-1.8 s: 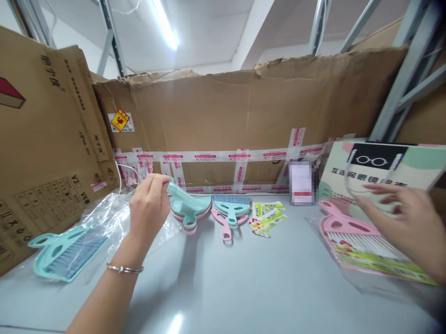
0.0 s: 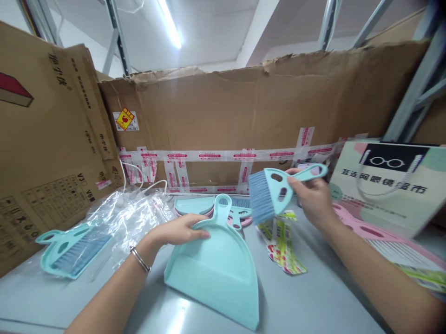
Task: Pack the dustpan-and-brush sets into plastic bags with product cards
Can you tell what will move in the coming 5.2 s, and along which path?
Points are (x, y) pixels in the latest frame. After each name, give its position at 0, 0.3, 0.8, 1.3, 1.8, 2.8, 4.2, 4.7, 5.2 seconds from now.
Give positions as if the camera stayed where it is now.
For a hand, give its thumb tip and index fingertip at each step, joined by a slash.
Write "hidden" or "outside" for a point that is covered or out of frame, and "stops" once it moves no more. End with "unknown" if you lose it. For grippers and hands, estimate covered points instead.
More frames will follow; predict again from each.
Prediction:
teal dustpan: (216, 269) (220, 243) (236, 257) (239, 257) (237, 256) (240, 262) (223, 221) (227, 217) (230, 214)
teal brush with blue bristles: (275, 192) (304, 222) (237, 250) (240, 251) (237, 247) (239, 253) (223, 216) (226, 211) (229, 207)
yellow-green product card: (281, 237) (281, 237) hidden hidden hidden hidden (279, 233) (237, 227) (326, 277)
left hand: (211, 234)/(216, 231) (212, 220)/(217, 217) (228, 217)/(235, 222) (235, 229)/(236, 227) (228, 221)/(233, 226) (231, 225)/(232, 233) (210, 202)/(213, 210) unknown
right hand: (285, 177)/(285, 174) (296, 168)/(301, 179) (232, 213)/(235, 207) (239, 208)/(241, 198) (235, 223)/(232, 208) (233, 218)/(228, 219) (281, 225)/(288, 221) (246, 217)/(250, 219) (266, 237)/(265, 242)

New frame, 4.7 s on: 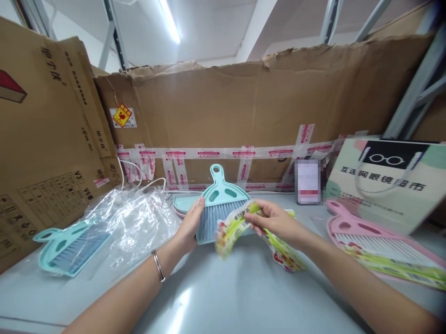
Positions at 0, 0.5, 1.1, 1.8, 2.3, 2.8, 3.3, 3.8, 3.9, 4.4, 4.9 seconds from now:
teal dustpan: (226, 215) (229, 212) (226, 209) (231, 206) (237, 204) (234, 210) (222, 233) (228, 234) (225, 237) (226, 224) (235, 210)
teal brush with blue bristles: (225, 209) (228, 205) (225, 201) (227, 197) (233, 196) (229, 201) (215, 223) (222, 221) (221, 221) (220, 211) (232, 199)
yellow-green product card: (236, 225) (325, 276) (232, 213) (234, 205) (242, 204) (239, 208) (224, 231) (228, 230) (227, 230) (240, 215) (240, 209)
clear plastic bag: (136, 227) (136, 227) (136, 227) (136, 227) (144, 218) (141, 195) (171, 187) (212, 198) (214, 202) (216, 205) (228, 197)
right hand: (245, 215)/(249, 217) (265, 236)/(264, 241) (240, 207)/(244, 210) (239, 212)/(236, 205) (245, 210)/(246, 205) (243, 211)/(242, 206) (232, 226)/(228, 225) (233, 225)/(229, 221) (232, 227)/(228, 222) (234, 224)/(233, 219) (244, 213)/(243, 206)

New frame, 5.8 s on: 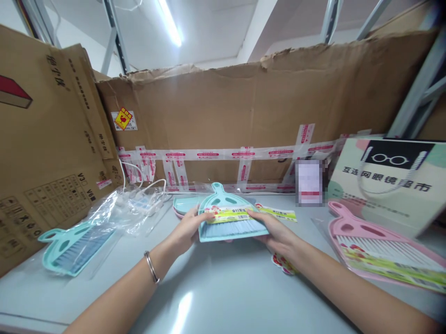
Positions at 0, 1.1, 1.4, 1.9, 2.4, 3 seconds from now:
teal dustpan: (230, 216) (230, 191) (230, 193) (229, 198) (227, 196) (224, 190)
teal brush with blue bristles: (228, 208) (229, 186) (229, 188) (229, 192) (226, 190) (222, 184)
yellow-green product card: (231, 215) (232, 199) (234, 202) (231, 203) (228, 199) (224, 198)
clear plastic bag: (229, 212) (230, 196) (230, 198) (229, 200) (228, 199) (224, 192)
left hand: (219, 214)/(218, 208) (207, 198)/(211, 203) (219, 229)/(215, 191) (217, 211)/(195, 187) (207, 216)/(204, 186) (209, 202)/(206, 203)
right hand: (245, 212)/(243, 212) (249, 211)/(253, 205) (251, 210)/(251, 203) (246, 210)/(248, 205) (248, 210)/(251, 206) (247, 208)/(246, 190)

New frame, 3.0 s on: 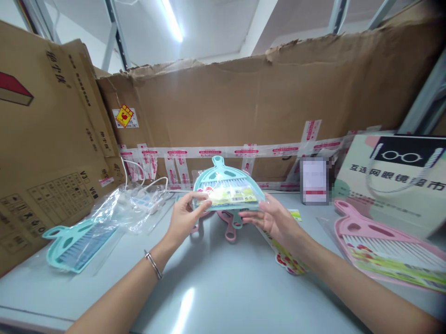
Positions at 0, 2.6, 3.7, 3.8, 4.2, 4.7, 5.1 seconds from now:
teal dustpan: (227, 188) (440, 277) stops
teal brush with blue bristles: (225, 182) (406, 250) stops
clear plastic bag: (227, 190) (440, 285) stops
teal dustpan: hidden (194, 204) (193, 191) (192, 191) (198, 196) (208, 210) (242, 252)
teal brush with blue bristles: hidden (236, 206) (236, 206) (235, 206) (238, 204) (253, 218) (241, 236)
left hand: (212, 201)/(208, 201) (183, 209)/(190, 213) (179, 184)/(179, 182) (175, 182)/(174, 180) (180, 185)/(182, 182) (196, 194)/(200, 191) (227, 213)/(231, 203)

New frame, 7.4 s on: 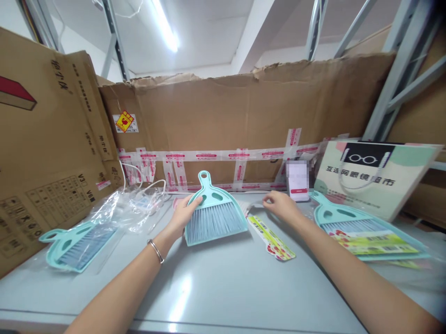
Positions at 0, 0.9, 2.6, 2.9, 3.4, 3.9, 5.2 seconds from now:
teal dustpan: (214, 215) (221, 213) (239, 197) (233, 206) (221, 223) (226, 217) (221, 195)
teal brush with blue bristles: (212, 208) (216, 202) (233, 189) (226, 198) (213, 216) (219, 207) (218, 189)
yellow-green product card: (259, 205) (219, 213) (243, 196) (235, 205) (225, 218) (227, 216) (222, 192)
clear plastic bag: (130, 212) (130, 212) hidden (172, 195) (188, 191) (216, 191) (219, 193)
left hand: (205, 197)/(205, 197) (213, 202)/(216, 202) unknown
right hand: (267, 202)/(264, 203) (232, 217)/(220, 218) (242, 199)/(243, 196) (236, 204)/(237, 200) (227, 215)/(226, 211) (228, 212)/(227, 208) (245, 195)/(249, 194)

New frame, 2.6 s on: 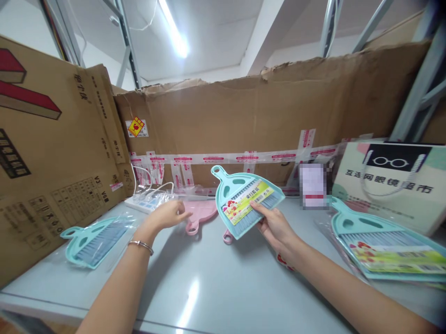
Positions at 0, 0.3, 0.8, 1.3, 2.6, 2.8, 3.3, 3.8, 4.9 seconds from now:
teal dustpan: (245, 201) (239, 210) (227, 228) (232, 222) (227, 199) (233, 203) (236, 192) (226, 188) (232, 195)
teal brush with blue bristles: (240, 193) (233, 202) (219, 220) (225, 211) (224, 192) (230, 196) (234, 186) (224, 181) (231, 190)
yellow-green product card: (249, 201) (241, 210) (230, 223) (232, 222) (228, 196) (234, 201) (239, 194) (227, 196) (234, 206)
clear plastic bag: hidden (178, 198) (193, 194) (219, 197) (223, 199) (231, 202) (234, 197) (225, 189) (231, 194)
right hand: (249, 203)/(250, 200) (243, 209)/(243, 204) (233, 219)/(232, 215) (234, 217)/(234, 212) (252, 200)/(256, 199) (248, 210)/(246, 204) (252, 204)/(252, 205) (252, 222)/(248, 185) (247, 207)/(248, 199)

